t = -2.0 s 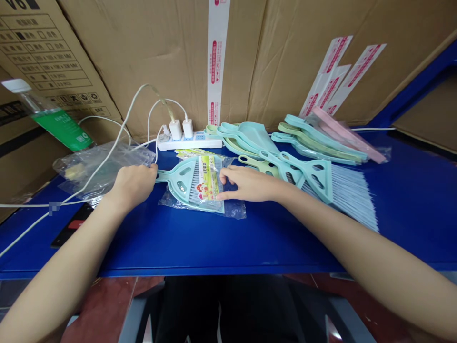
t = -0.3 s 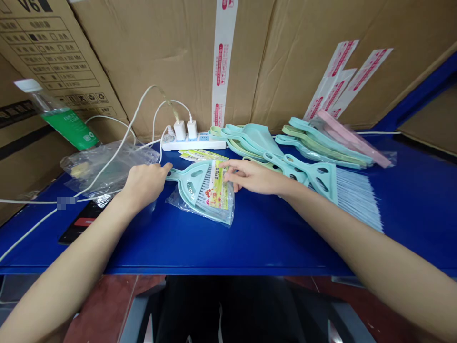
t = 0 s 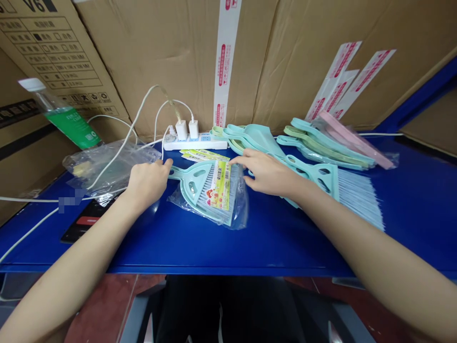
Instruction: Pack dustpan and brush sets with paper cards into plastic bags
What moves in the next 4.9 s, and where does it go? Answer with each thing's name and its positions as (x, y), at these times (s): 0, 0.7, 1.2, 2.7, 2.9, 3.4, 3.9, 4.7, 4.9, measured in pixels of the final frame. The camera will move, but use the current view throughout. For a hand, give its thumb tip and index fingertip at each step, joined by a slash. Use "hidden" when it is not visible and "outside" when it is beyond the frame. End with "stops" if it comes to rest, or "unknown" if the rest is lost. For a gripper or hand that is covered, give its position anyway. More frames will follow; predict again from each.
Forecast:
bagged light blue dustpan and brush set with card: (211, 189) (209, 197) (220, 194) (218, 187) (216, 187) (218, 187) (218, 187) (216, 184) (216, 184)
left hand: (160, 172)/(167, 167) (192, 180)/(189, 177) (207, 218)/(193, 222) (199, 199)/(193, 206) (199, 200)/(194, 209) (198, 197)/(194, 202) (185, 193)/(188, 190) (193, 199)/(219, 200) (192, 197)/(211, 200)
right hand: (244, 177)/(225, 169) (240, 195)/(247, 201) (250, 203)/(264, 211) (241, 201)/(248, 196) (241, 201)/(248, 198) (243, 201)/(247, 192) (248, 199)/(249, 189) (224, 195)/(223, 201) (228, 191)/(226, 195)

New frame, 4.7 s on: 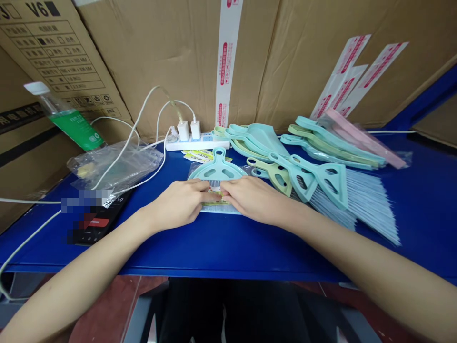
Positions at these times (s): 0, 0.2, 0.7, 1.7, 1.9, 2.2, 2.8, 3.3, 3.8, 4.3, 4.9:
left hand: (195, 200)/(222, 201) (194, 198)/(213, 200) (177, 188)/(191, 198) (183, 193)/(179, 196) (181, 194)/(180, 192) (183, 192)/(180, 189) (188, 179)/(182, 186) (203, 185)/(201, 189) (199, 197)/(217, 195) (198, 199)/(216, 197) (178, 192)/(196, 198)
right hand: (227, 196)/(226, 201) (230, 191)/(229, 196) (251, 189)/(245, 189) (256, 192)/(242, 190) (255, 190)/(242, 188) (256, 189)/(243, 187) (247, 178)/(240, 186) (233, 187)/(221, 195) (234, 191)/(224, 199) (237, 195)/(229, 201) (262, 189)/(246, 197)

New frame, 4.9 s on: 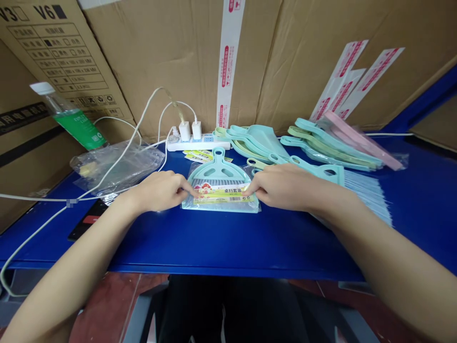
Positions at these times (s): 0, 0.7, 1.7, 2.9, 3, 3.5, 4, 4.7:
left hand: (180, 191)/(197, 198) (184, 188)/(184, 198) (188, 187)/(183, 199) (190, 188)/(185, 198) (191, 187)/(185, 198) (190, 187)/(185, 197) (190, 188)/(186, 196) (190, 188)/(187, 194)
right hand: (262, 189)/(246, 197) (261, 183)/(250, 192) (251, 185)/(245, 183) stops

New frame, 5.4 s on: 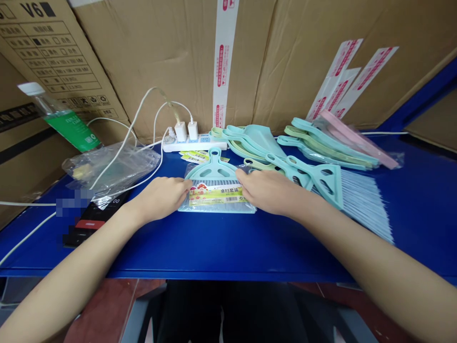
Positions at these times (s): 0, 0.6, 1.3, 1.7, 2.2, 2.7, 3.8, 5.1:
left hand: (187, 190)/(183, 196) (186, 190)/(182, 196) (186, 191)/(182, 196) (186, 190)/(183, 195) (185, 189)/(182, 196) (196, 200)/(213, 192) stops
right hand: (246, 185)/(241, 182) (246, 186)/(241, 182) (245, 182)/(244, 184) (225, 192)/(227, 197) (227, 198)/(216, 196) (227, 197)/(218, 199) (227, 196)/(217, 199) (227, 196)/(225, 205)

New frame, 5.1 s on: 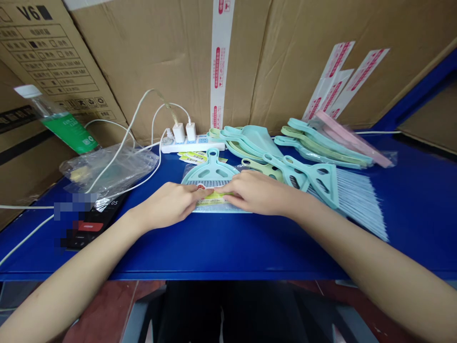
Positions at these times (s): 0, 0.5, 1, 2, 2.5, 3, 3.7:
left hand: (193, 199)/(211, 192) (191, 199)/(204, 193) (180, 191)/(195, 194) (188, 194)/(180, 197) (191, 192)/(180, 196) (177, 195)/(177, 195) (180, 201)/(179, 202)
right hand: (225, 196)/(224, 205) (227, 192)/(237, 206) (232, 191)/(247, 206) (238, 181)/(245, 192) (228, 189)/(237, 189) (249, 191)/(238, 192) (238, 186)/(248, 183)

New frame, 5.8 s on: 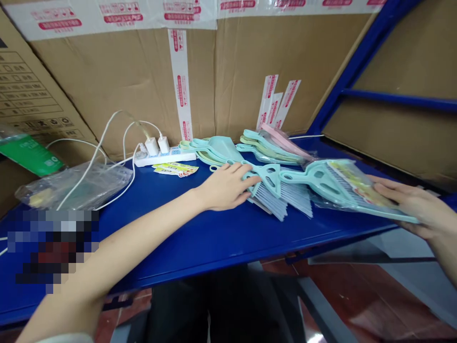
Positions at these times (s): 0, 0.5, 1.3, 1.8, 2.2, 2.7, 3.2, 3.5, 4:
pile of small blue and green brushes: (268, 186) (254, 185) (235, 185) (232, 184) (235, 187) (235, 187) (235, 187) (235, 187) (226, 187)
light blue dustpan: (223, 149) (223, 149) (223, 149) (223, 149) (225, 148) (224, 149) (193, 163) (174, 174) (172, 198)
left hand: (249, 191)/(256, 180) (250, 192)/(251, 183) (223, 183)/(225, 185) (220, 185)/(221, 185) (215, 154)/(219, 154) (217, 154)/(214, 156) (181, 177)/(182, 181) (158, 194)/(157, 200) (147, 218)/(144, 230)

